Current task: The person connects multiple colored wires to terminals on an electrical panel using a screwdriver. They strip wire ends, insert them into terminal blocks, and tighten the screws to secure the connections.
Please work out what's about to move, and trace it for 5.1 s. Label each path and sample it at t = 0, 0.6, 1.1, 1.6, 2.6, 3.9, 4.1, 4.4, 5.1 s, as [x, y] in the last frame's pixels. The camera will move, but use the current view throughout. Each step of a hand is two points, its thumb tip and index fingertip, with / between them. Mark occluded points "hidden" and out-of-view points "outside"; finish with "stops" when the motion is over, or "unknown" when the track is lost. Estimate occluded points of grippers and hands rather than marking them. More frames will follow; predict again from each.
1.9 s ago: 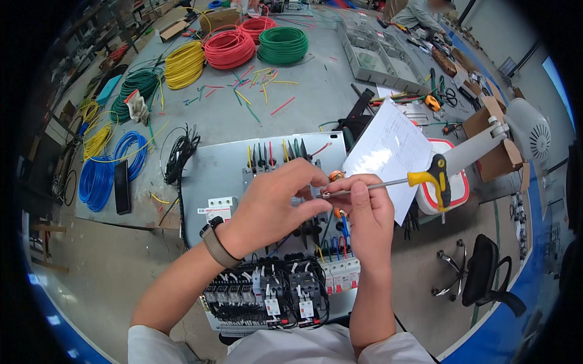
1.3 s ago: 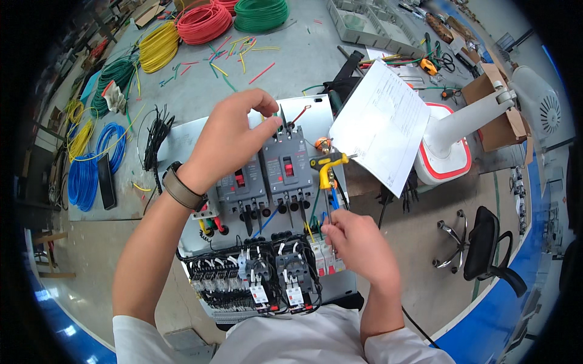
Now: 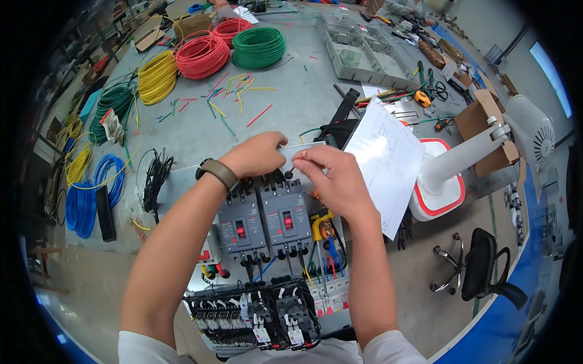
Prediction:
yellow and black T-handle hex screwdriver: [317, 231] [317, 231] [317, 231] [317, 231] [317, 231] [322, 231] [315, 231] [315, 231] [388, 162]
short red wire with ring terminal: [293, 167] [290, 145] [290, 157] [290, 163] stops
small metal terminal screw: [326, 298] [326, 298] [326, 298] [326, 298] [326, 298] [326, 298] [326, 285] [325, 261] [321, 184]
left hand: [283, 157]/[282, 146] [291, 170]/[283, 150] [287, 162]/[289, 152] [287, 165]/[289, 153] [282, 168]/[283, 159] [310, 233]/[306, 221] [325, 300]/[315, 290] [327, 300]/[314, 293] [308, 203]/[304, 192]
right hand: [298, 164]/[299, 157] [290, 125]/[289, 125] [290, 148]/[298, 155] [285, 174]/[295, 181] [283, 177]/[292, 184] [321, 254]/[326, 261] [319, 255]/[320, 259] [317, 258]/[319, 258] [340, 182]/[341, 172]

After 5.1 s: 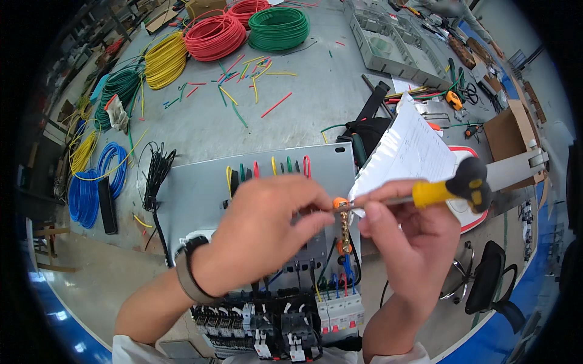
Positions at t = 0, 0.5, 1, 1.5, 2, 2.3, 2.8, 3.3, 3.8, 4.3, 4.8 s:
yellow and black T-handle hex screwdriver: [430, 193] [372, 119] [341, 164] [319, 184] [367, 214] [373, 228] [368, 228] [369, 237] [342, 246] [346, 228] [315, 176]
short red wire with ring terminal: [307, 167] hidden hidden hidden [309, 171] [308, 176] [307, 184] [306, 182] [309, 183] stops
small metal terminal screw: [344, 207] [316, 176] hidden hidden hidden hidden [310, 193] [311, 196] [310, 192] [310, 190] [304, 175]
left hand: [326, 224]/[323, 211] [309, 176]/[319, 170] [299, 188]/[312, 181] [308, 193]/[311, 183] [298, 175]/[315, 174] [302, 184]/[298, 181] [302, 176]/[299, 175] [303, 177]/[299, 174] [304, 177]/[302, 174] [306, 176]/[305, 174] [309, 176]/[307, 174]
right hand: [368, 209]/[370, 196] [338, 153]/[339, 148] [326, 187]/[319, 173] [312, 210]/[300, 181] [330, 217]/[323, 205] [333, 229]/[328, 211] [326, 225]/[325, 205] [326, 231]/[322, 214] [310, 225]/[320, 211] [330, 223]/[314, 198] [356, 244]/[339, 226]

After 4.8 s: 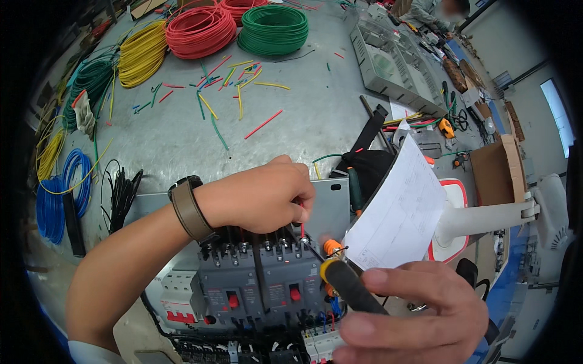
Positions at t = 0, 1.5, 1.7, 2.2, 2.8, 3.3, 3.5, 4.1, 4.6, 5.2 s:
yellow and black T-handle hex screwdriver: [332, 271] [328, 291] [345, 293] [334, 265] [330, 257] [340, 250] [335, 247] [338, 258] [339, 252] [301, 242]
short red wire with ring terminal: [302, 225] [294, 224] [299, 226] [295, 199] stops
small metal terminal screw: [304, 241] [306, 243] [315, 250] hidden hidden hidden hidden hidden hidden hidden
left hand: [299, 219]/[296, 216] [291, 219]/[289, 215] [295, 218]/[295, 213] [308, 269]/[324, 251] [314, 247]/[321, 238] [321, 244]/[314, 238] [319, 239]/[310, 234] [318, 241]/[308, 235] [316, 238]/[305, 234] [313, 242]/[309, 237]
right hand: [364, 324]/[359, 328] [339, 353]/[321, 311] [361, 361]/[345, 317] [332, 255]/[337, 184] [361, 282]/[353, 257] [366, 247]/[385, 234] [387, 312]/[407, 301] [398, 295]/[374, 283] [391, 297]/[406, 280] [348, 292]/[350, 256]

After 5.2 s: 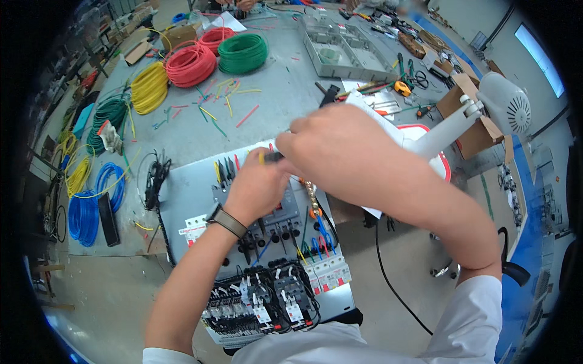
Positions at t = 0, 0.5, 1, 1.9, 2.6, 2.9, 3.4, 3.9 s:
yellow and black T-handle hex screwdriver: [271, 157] [288, 149] [277, 150] [292, 168] [294, 160] [284, 171] [281, 153] hidden
short red wire with ring terminal: [271, 147] [271, 147] [271, 147] [271, 147] [271, 147] [271, 147] [273, 156] [275, 164]
left hand: [287, 171]/[284, 170] [291, 173]/[290, 169] [293, 173]/[288, 172] [292, 171]/[286, 171] [289, 171]/[286, 169] [290, 172]/[285, 170] [281, 173]/[281, 167] [276, 151]/[260, 155]
right hand: [294, 165]/[288, 142] [299, 159]/[314, 151] [299, 168]/[302, 145] [309, 166]/[284, 149] [311, 174]/[292, 152] [307, 168]/[289, 150] [305, 154]/[311, 143] [327, 172]/[303, 157]

